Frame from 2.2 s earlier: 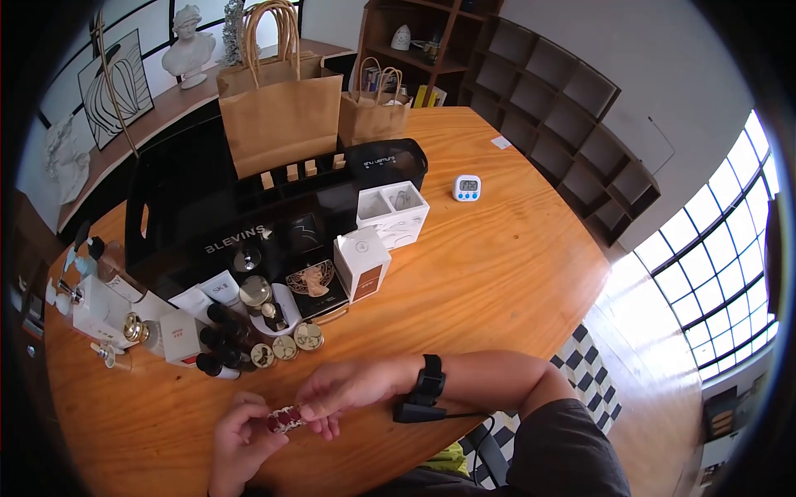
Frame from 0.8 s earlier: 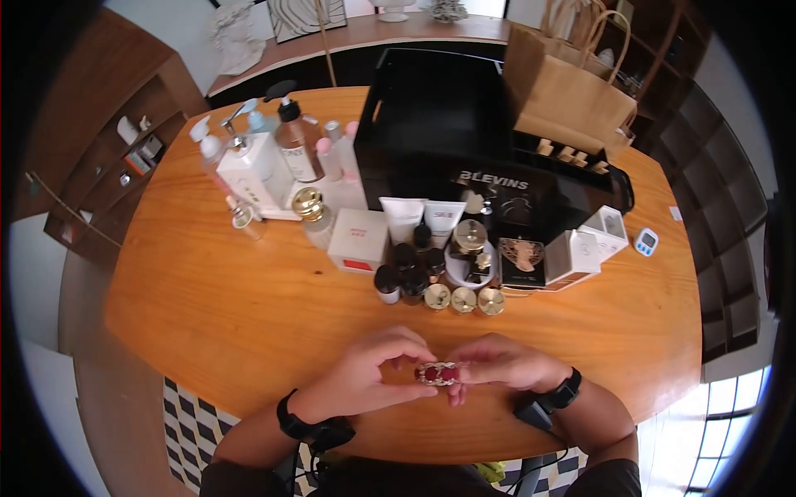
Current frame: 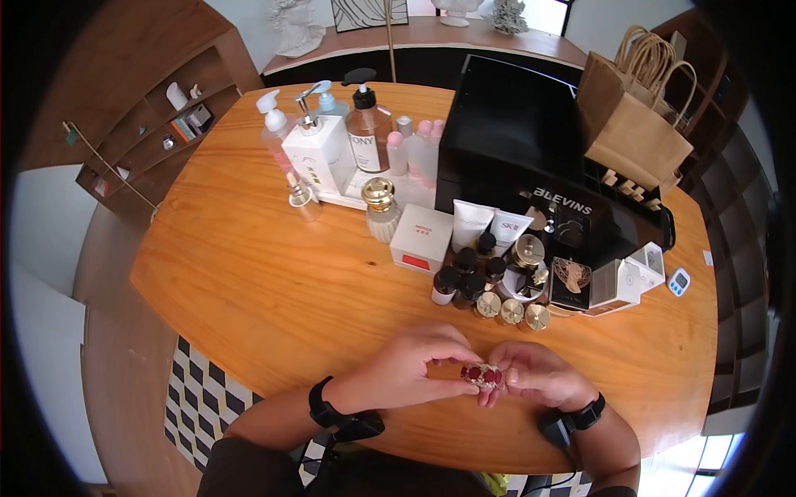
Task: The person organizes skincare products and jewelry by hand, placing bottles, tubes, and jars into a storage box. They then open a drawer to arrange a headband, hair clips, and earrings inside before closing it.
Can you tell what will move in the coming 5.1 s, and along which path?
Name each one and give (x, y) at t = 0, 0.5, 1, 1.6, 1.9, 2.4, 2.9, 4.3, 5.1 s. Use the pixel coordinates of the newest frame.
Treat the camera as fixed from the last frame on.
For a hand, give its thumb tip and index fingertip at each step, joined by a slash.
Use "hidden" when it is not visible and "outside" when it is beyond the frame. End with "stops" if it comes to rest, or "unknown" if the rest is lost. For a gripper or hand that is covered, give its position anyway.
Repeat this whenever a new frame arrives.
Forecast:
gold bracelet with red gems: (483, 376) (482, 382) (482, 387) (474, 381) (475, 388) (469, 383) (313, 299) (264, 265) (269, 276)
left hand: (468, 391)/(476, 363) (471, 391)/(480, 365) (470, 399)/(475, 380) (472, 398)/(477, 374) (472, 406)/(481, 379) (472, 401)/(476, 376) (341, 302)/(334, 297) (280, 263)/(270, 262) (269, 293)/(261, 261)
right hand: (508, 374)/(485, 379) (499, 388)/(478, 384) (493, 390)/(477, 390) (496, 390)/(476, 381) (493, 397)/(475, 367) (491, 397)/(478, 372) (503, 379)/(483, 372) stops

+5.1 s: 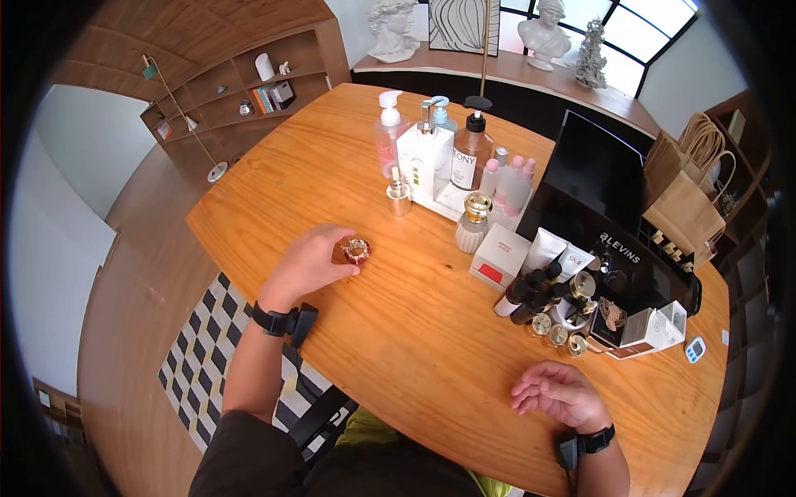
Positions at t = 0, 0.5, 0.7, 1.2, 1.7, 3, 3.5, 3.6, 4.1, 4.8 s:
gold bracelet with red gems: (356, 251) (401, 284) (494, 370) (540, 398) (532, 415) (531, 397) (531, 391) (529, 389) (523, 385) (522, 386)
left hand: (352, 266)/(351, 236) (406, 303)/(410, 277) (484, 388)/(502, 351) (525, 418)/(551, 380) (515, 428)/(556, 396) (508, 415)/(536, 380) (511, 407)/(534, 373) (515, 403)/(534, 371) (511, 392)/(525, 371) (511, 393)/(526, 374)
right hand: (543, 383)/(526, 378) (544, 384)/(526, 379) (538, 396)/(521, 382) (540, 404)/(521, 381) (547, 406)/(515, 402) (560, 403)/(535, 422) (552, 396)/(535, 412) (553, 394)/(534, 410) (550, 392)/(531, 407) (540, 401)/(525, 415)

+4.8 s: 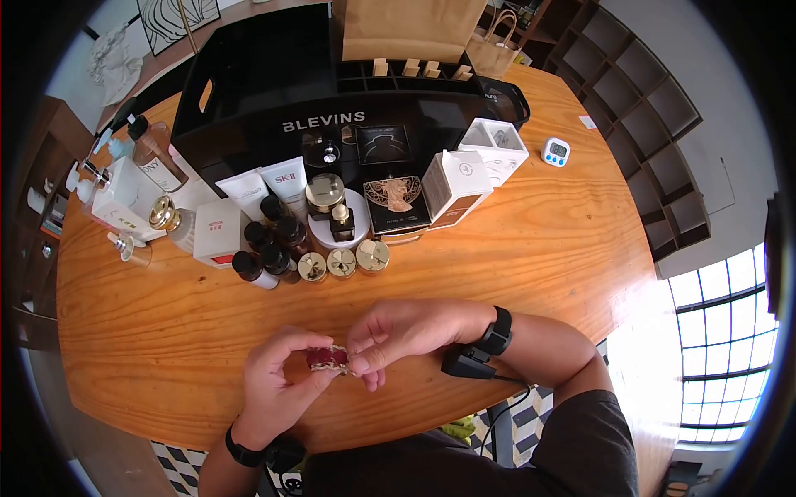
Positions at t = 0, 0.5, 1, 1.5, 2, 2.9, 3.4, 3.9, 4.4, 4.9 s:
right hand: (353, 370)/(364, 381) (354, 370)/(363, 378) (357, 376)/(362, 381) (358, 376)/(364, 379) (355, 374)/(365, 379) (351, 366)/(333, 361) (350, 360)/(333, 357) (351, 360)/(331, 356) (348, 354)/(333, 356) (346, 352)/(334, 358)

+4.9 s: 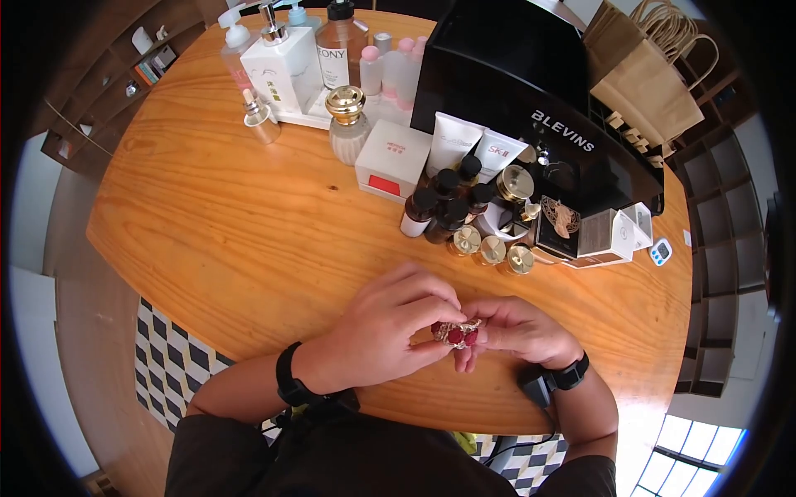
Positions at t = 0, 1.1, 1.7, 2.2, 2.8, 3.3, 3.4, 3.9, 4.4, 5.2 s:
gold bracelet with red gems: (456, 333) (458, 326) (449, 331) (449, 340) (445, 342) (453, 333) (455, 329) (456, 327) (325, 244) (227, 187)
left hand: (444, 340)/(459, 318) (449, 335)/(457, 312) (448, 335)/(460, 314) (447, 341)/(458, 322) (449, 345)/(465, 325) (457, 344)/(470, 317) (456, 341)/(470, 312) (454, 338)/(469, 308) (314, 239)/(324, 217) (226, 178)/(224, 178)
right hand: (476, 333)/(450, 333) (481, 319)/(448, 324) (479, 346)/(462, 349) (474, 349)/(454, 350) (474, 356)/(454, 353) (487, 345)/(467, 354) (490, 342)/(469, 351) (490, 337)/(473, 350) (490, 334)/(459, 336) (478, 359)/(462, 347)

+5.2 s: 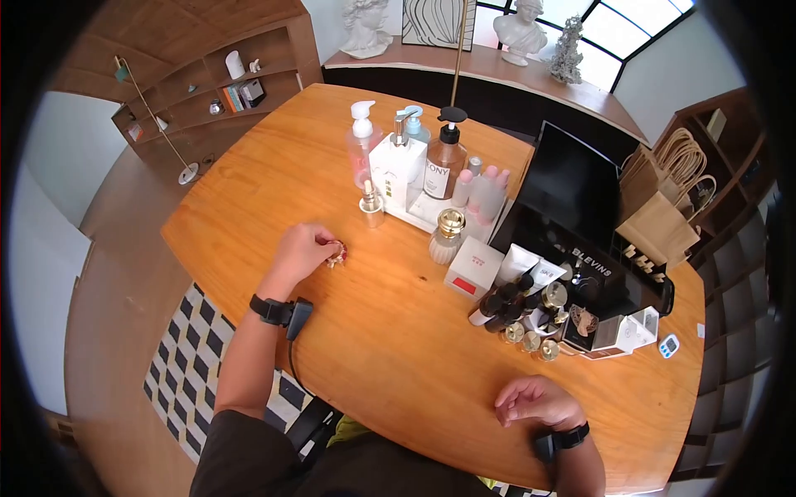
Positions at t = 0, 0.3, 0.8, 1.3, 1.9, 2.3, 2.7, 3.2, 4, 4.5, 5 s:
left hand: (338, 246)/(334, 246) (332, 239)/(328, 239) (366, 219)/(356, 215) outside outside (412, 450)/(419, 457) (532, 443)/(537, 436) (533, 421)/(532, 421) stops
right hand: (509, 414)/(499, 406) (510, 411)/(501, 403) (512, 400)/(492, 396) (507, 399)/(490, 395) (506, 402)/(488, 398) (585, 419)/(578, 400) (688, 240)/(694, 202) (686, 240)/(691, 231) (699, 267)/(695, 249) (675, 208)/(673, 197) (650, 221)/(648, 219)

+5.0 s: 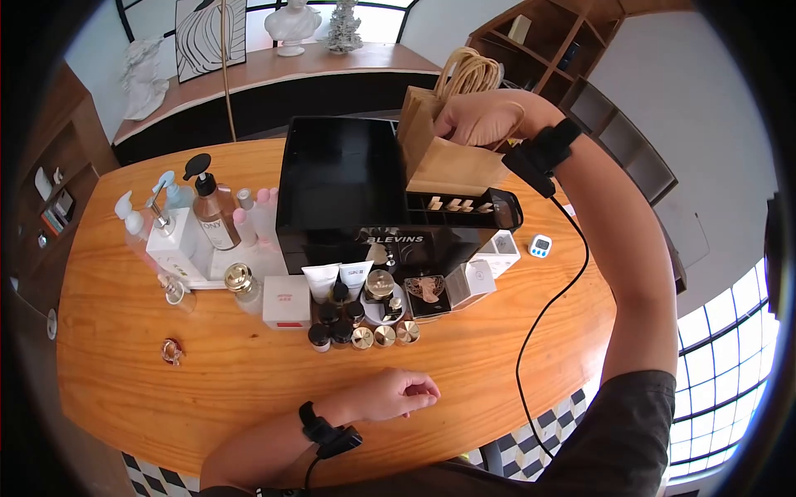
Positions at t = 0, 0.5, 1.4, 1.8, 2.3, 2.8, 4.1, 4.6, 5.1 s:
small white bottle: hidden hidden (460, 105) (565, 50) (541, 305) (452, 332) (440, 323) stops
clear bottle with teal cap: hidden hidden (493, 122) (582, 83) (542, 326) (466, 348) (473, 322) (470, 311) (470, 310)
left hand: (434, 401)/(437, 399) (435, 401)/(436, 398) (434, 401)/(436, 398) (433, 397)/(439, 374) (443, 395)/(437, 343) (436, 389)/(434, 359) (437, 389)/(431, 341) unknown
right hand: (444, 163)/(443, 159) (438, 165)/(439, 158) (481, 107)/(461, 88) (613, 64)/(594, 39) (564, 310)/(554, 289) (469, 337)/(459, 317) (490, 326)/(475, 307) (491, 324)/(488, 301) (492, 314)/(491, 296)

